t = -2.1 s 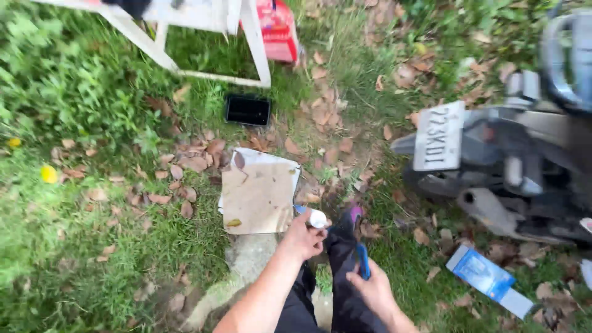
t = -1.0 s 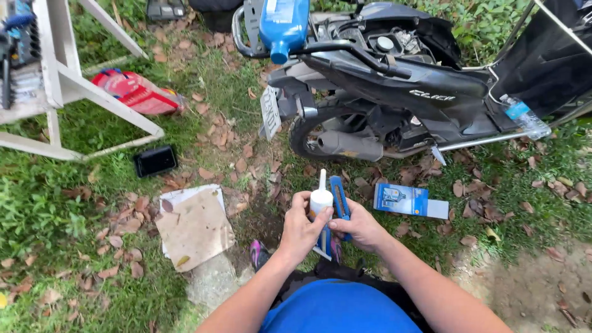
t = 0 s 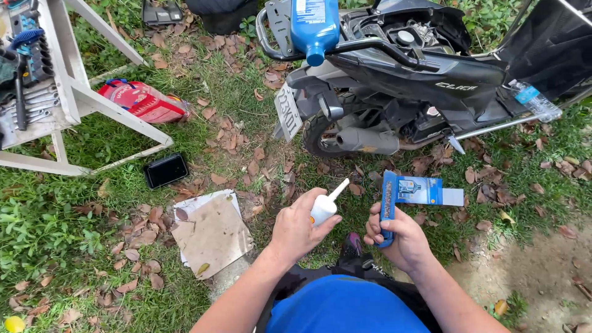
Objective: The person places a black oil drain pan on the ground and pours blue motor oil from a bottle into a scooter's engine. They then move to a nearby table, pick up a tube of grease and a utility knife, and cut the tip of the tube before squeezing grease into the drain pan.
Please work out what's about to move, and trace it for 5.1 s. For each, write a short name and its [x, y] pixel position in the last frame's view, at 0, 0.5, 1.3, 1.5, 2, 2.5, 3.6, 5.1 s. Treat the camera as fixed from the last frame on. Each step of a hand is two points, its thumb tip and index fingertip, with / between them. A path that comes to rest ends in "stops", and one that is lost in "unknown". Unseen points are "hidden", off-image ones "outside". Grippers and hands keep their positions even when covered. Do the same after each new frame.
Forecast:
blue and white grease tube: [320, 213] [308, 213] [311, 246] [308, 248] [305, 250] [317, 234] [316, 232] [309, 236]
blue utility knife: [388, 208] [372, 215] [369, 224] [363, 224] [353, 228] [348, 223] [344, 220] [363, 224]
left hand: [336, 215]/[324, 192] [324, 215]/[313, 199] [339, 224]/[332, 211] [335, 224]/[329, 215] [332, 230]/[328, 221] [336, 241]/[328, 229] [327, 238]/[326, 225] [328, 236]/[319, 218]
right hand: [380, 223]/[371, 207] [369, 223]/[360, 216] [374, 227]/[364, 238] [366, 231]/[360, 236] [355, 237]/[352, 223] [349, 230]/[354, 227] [345, 225]/[357, 226] [343, 231]/[344, 225]

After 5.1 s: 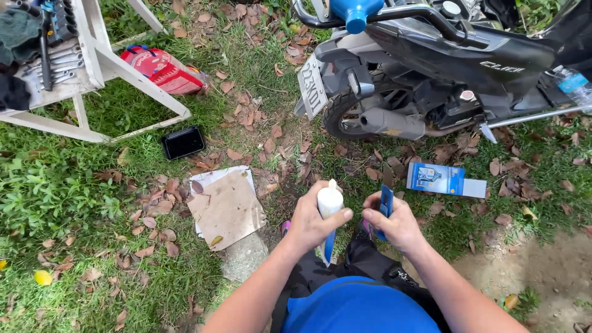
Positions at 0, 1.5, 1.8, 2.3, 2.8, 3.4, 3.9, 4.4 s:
blue and white grease tube: [329, 215] [338, 187] [355, 182] [348, 188] [359, 203] [361, 194] [348, 189] [347, 185]
blue utility knife: [385, 207] [395, 199] [414, 189] [382, 221] [412, 201] [399, 196] [443, 190] [435, 201]
left hand: [350, 216]/[340, 197] [359, 198]/[344, 186] [329, 214]/[319, 199] [365, 200]/[354, 188] [364, 218]/[364, 208] [334, 196]/[345, 178] [344, 203]/[339, 187] [339, 193]/[336, 180]
right hand: [363, 213]/[364, 207] [368, 204]/[374, 192] [384, 201]/[390, 189] [360, 228]/[369, 215] [385, 208]/[392, 192] [385, 205]/[385, 191] [415, 198]/[419, 184] [413, 203]/[415, 193]

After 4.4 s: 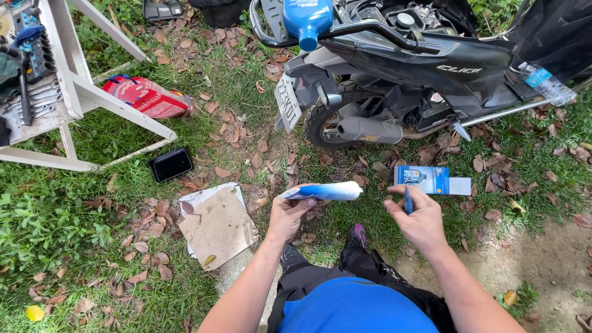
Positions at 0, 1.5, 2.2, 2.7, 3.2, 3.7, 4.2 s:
blue and white grease tube: [323, 191] [322, 174] [291, 174] [222, 183] [105, 180] [113, 154] [123, 155]
blue utility knife: [408, 201] [345, 172] [375, 150] [390, 192] [340, 178] [295, 141] [271, 154]
left hand: [315, 200]/[312, 188] [319, 180]/[314, 163] [274, 162]/[283, 161] [195, 179]/[211, 172] [96, 183]/[90, 191] [121, 148]/[103, 161] [134, 148]/[119, 154]
right hand: [388, 204]/[389, 194] [326, 180]/[330, 173] [356, 160]/[354, 157] [375, 200]/[377, 198] [328, 184]/[332, 188] [290, 148]/[295, 151] [264, 161]/[272, 160]

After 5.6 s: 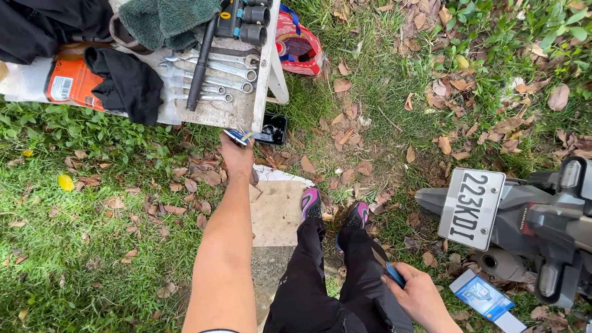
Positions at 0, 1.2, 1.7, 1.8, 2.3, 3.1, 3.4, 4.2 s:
blue utility knife: [393, 272] [390, 272] [387, 272] [386, 271] stops

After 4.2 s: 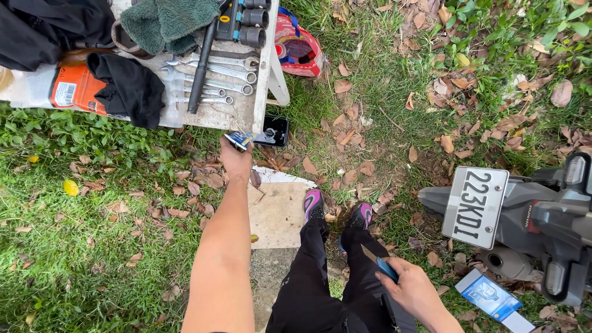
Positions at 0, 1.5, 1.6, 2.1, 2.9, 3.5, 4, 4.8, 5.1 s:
left hand: [253, 145]/[232, 137] [257, 146]/[238, 139] [257, 147]/[237, 139] [262, 151]/[247, 138] [259, 146]/[236, 131] [257, 145]/[236, 135] [256, 145]/[229, 133] [257, 146]/[230, 132] [256, 149]/[236, 134]

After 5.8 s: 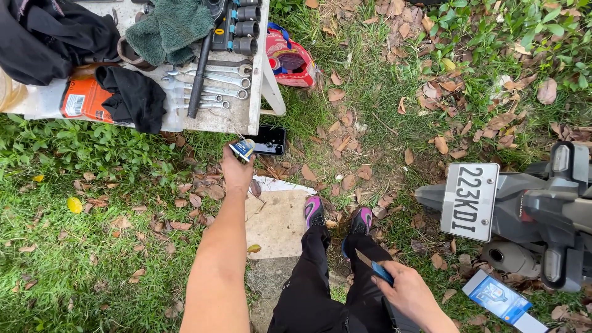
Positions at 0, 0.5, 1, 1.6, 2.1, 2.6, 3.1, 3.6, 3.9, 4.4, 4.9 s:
left hand: [253, 158]/[235, 144] [251, 173]/[243, 142] [252, 166]/[239, 144] [255, 157]/[230, 144] [253, 162]/[237, 149] [245, 170]/[238, 150] [244, 168]/[231, 146] [243, 165]/[231, 142] [246, 167]/[233, 144] stops

